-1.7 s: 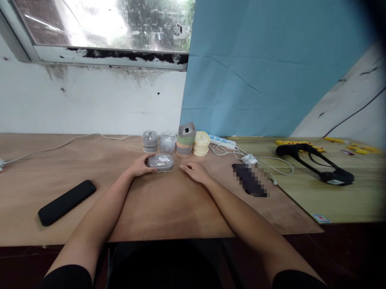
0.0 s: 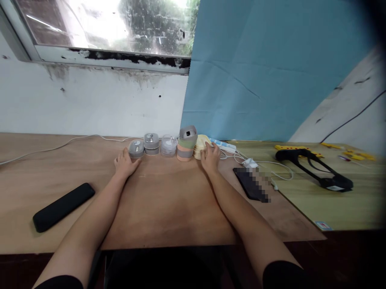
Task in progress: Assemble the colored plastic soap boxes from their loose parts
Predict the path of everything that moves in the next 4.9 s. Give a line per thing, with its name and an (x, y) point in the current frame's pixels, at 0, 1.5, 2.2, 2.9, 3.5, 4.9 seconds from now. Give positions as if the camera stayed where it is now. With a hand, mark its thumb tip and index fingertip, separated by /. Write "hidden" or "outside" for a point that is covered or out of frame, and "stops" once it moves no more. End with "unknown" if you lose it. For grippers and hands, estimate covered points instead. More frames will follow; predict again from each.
cream soap box base: (203, 140) (203, 137) (166, 164) (166, 175) (170, 183) (170, 183)
gray slotted soap tray: (188, 133) (188, 133) (188, 133) (188, 133) (188, 133) (175, 162)
left hand: (140, 159)/(126, 148) (144, 161)/(133, 150) (156, 163)/(154, 157) (157, 169)/(158, 168) (160, 174)/(163, 170) (163, 176)/(160, 154)
right hand: (203, 151)/(206, 143) (204, 152)/(207, 151) (175, 164)/(175, 165) (182, 154)/(182, 149) (193, 139)/(193, 131) (189, 156)/(180, 162)

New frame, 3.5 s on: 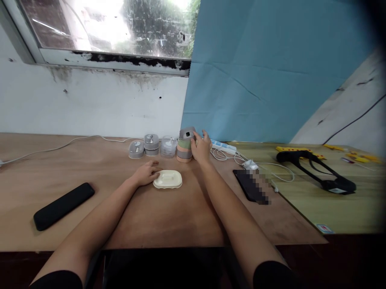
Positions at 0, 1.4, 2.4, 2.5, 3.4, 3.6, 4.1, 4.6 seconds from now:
gray slotted soap tray: (188, 134) (174, 163) (169, 173) (169, 173) (169, 175) (168, 173) stops
left hand: (159, 174)/(163, 170) (163, 177)/(160, 154) (162, 182)/(163, 163) (162, 183)/(163, 164) (163, 185)/(165, 165) (162, 183)/(163, 163) stops
right hand: (193, 139)/(193, 132) (189, 157)/(179, 162) (178, 167)/(177, 170) (178, 167)/(177, 171) (177, 168)/(178, 172) (175, 172)/(176, 169) (173, 176)/(175, 173) (176, 165)/(177, 157)

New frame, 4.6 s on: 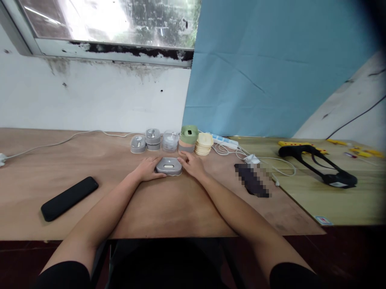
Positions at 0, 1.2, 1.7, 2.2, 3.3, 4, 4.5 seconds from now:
clear soap box lid: (171, 136) (169, 142) (168, 159) stops
left hand: (166, 176)/(164, 157) (144, 149)/(148, 152) (156, 157)/(156, 149) (158, 157)/(157, 162) (158, 159)/(156, 166) (164, 163)/(161, 164) (165, 164)/(161, 155)
right hand: (178, 159)/(179, 152) (175, 152)/(173, 149) (184, 159)/(182, 157) (184, 152)/(184, 161) (179, 158)/(182, 166) (179, 157)/(182, 162) (180, 157)/(180, 156)

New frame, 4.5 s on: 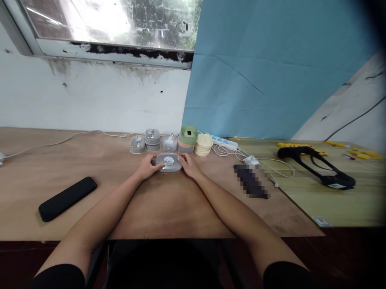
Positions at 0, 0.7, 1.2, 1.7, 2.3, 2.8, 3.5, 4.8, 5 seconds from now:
gray slotted soap tray: (169, 164) (173, 159) (136, 136) (134, 139) stops
clear soap box lid: (169, 161) (173, 156) (135, 133) stops
cream soap box base: (204, 140) (204, 140) (204, 140) (204, 140) (204, 140) (204, 140) (204, 140) (168, 160) (172, 159)
left hand: (164, 165)/(160, 156) (165, 170)/(166, 154) (139, 147)/(123, 136) (139, 145)/(133, 137) (138, 146)/(128, 137) (135, 145)/(127, 138) (135, 145)/(124, 137) (159, 160)/(160, 153) (161, 159)/(160, 150)
right hand: (179, 157)/(179, 157) (188, 150)/(182, 154) (183, 152)/(179, 154) (182, 153)/(179, 155) (187, 152)/(184, 155) (193, 150)/(190, 154) (207, 148)/(211, 142) (180, 161)/(179, 159) (180, 157)/(181, 162)

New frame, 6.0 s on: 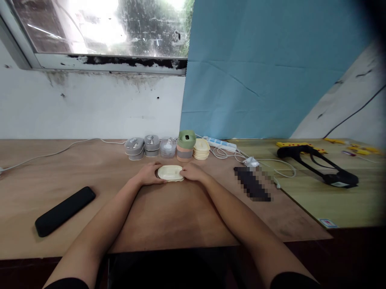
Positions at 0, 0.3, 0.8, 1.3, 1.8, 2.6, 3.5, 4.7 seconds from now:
green slotted soap tray: (187, 136) (187, 136) (187, 136) (195, 130) (161, 160) (167, 162) (167, 166) (169, 168)
left hand: (165, 183)/(165, 167) (165, 183)/(165, 167) (165, 181)/(165, 167) (162, 168)/(163, 166) (158, 165)/(152, 152) (163, 173)/(158, 157) (164, 172)/(159, 159) (165, 174)/(161, 165)
right hand: (181, 172)/(185, 177) (189, 156)/(193, 164) (193, 148)/(196, 139) (198, 146)/(197, 143) (179, 168)/(175, 164) (184, 160)/(179, 153) (173, 178)/(173, 159) (175, 179)/(174, 162)

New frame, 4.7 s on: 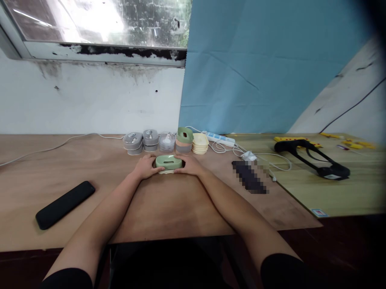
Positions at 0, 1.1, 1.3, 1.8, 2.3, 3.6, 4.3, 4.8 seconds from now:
clear soap box lid: (166, 140) (166, 140) (166, 140) (166, 140) (166, 140) (168, 140) (167, 137) (165, 162)
left hand: (164, 168)/(160, 160) (164, 171)/(160, 157) (164, 171)/(160, 157) (164, 171)/(160, 156) (163, 166)/(159, 158) (164, 170)/(161, 155) (163, 166)/(161, 155) (162, 167)/(155, 145)
right hand: (174, 173)/(173, 156) (173, 172)/(172, 155) (173, 172)/(172, 155) (173, 171)/(173, 154) (172, 169)/(172, 155) (168, 146)/(167, 140) (172, 144)/(169, 143) (173, 168)/(175, 163)

